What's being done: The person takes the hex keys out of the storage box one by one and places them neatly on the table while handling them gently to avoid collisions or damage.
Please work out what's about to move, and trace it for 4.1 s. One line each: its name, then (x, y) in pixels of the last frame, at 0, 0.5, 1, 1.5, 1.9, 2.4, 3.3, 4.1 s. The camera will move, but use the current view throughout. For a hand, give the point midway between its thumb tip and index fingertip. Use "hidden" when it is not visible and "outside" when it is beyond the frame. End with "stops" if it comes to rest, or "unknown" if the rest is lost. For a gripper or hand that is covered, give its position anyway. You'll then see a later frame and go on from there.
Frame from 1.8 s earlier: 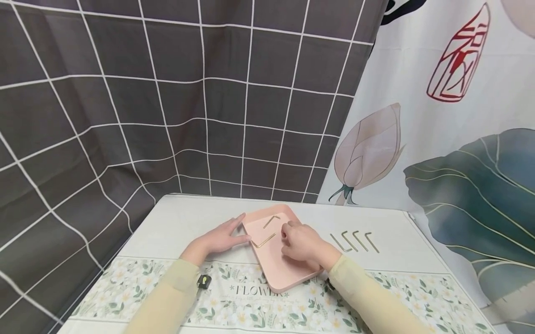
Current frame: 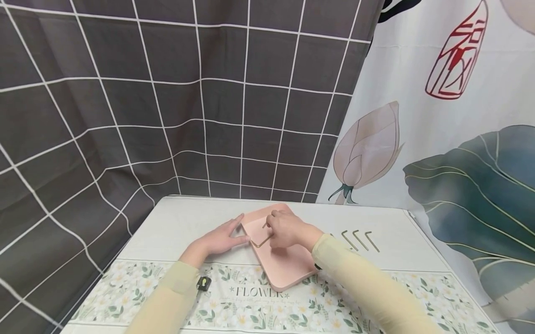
L-shaped metal hex key: (262, 243) (262, 243) (261, 245) (260, 247) (261, 246) (261, 245) (267, 232) (280, 228)
right hand: (275, 236) (271, 240) (271, 245) (271, 248) (272, 251) (273, 250) (279, 238) (293, 235)

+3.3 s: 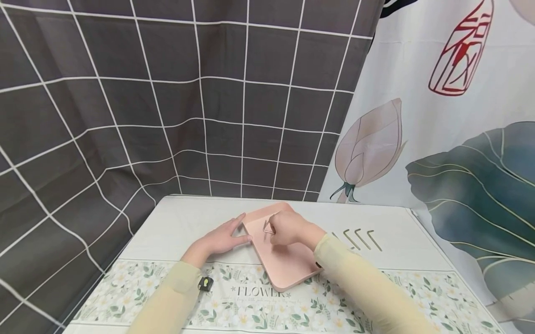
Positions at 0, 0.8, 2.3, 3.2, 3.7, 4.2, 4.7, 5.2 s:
L-shaped metal hex key: (267, 232) (281, 228) (294, 232) (298, 234) (303, 231) (312, 230) (324, 228) (332, 227)
right hand: (280, 237) (294, 235) (306, 239) (311, 242) (316, 238) (325, 236) (337, 236) (344, 235)

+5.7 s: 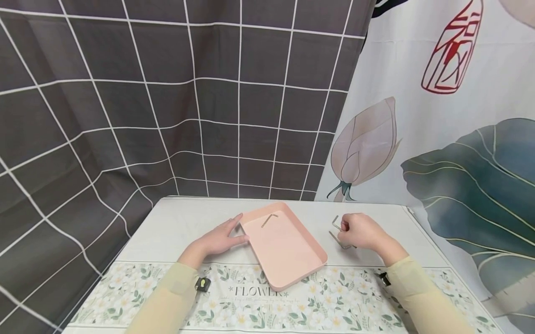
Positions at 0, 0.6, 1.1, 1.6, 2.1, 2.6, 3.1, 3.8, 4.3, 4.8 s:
L-shaped metal hex key: (337, 225) (345, 225) (351, 226) (356, 226) (362, 225) (368, 226) (371, 227) (371, 230) stops
right hand: (350, 234) (356, 234) (362, 235) (368, 235) (374, 234) (379, 236) (381, 238) (382, 241) stops

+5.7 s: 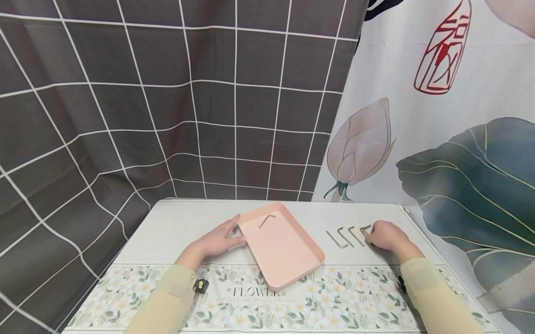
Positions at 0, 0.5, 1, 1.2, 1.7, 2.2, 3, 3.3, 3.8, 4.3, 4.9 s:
right hand: (378, 240) (377, 236) (373, 234) (371, 233) (368, 235) (367, 238) (363, 233) (362, 231) (358, 228) (350, 225) (337, 223)

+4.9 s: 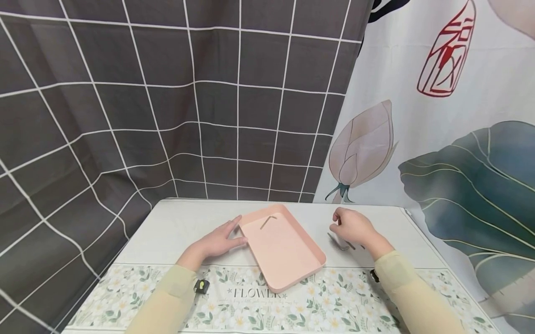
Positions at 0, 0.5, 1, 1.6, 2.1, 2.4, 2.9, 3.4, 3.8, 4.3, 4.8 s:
right hand: (339, 225) (329, 224) (318, 225) (307, 227) (302, 227) (299, 228) (295, 228) (292, 228) (289, 228) (286, 228) (284, 228)

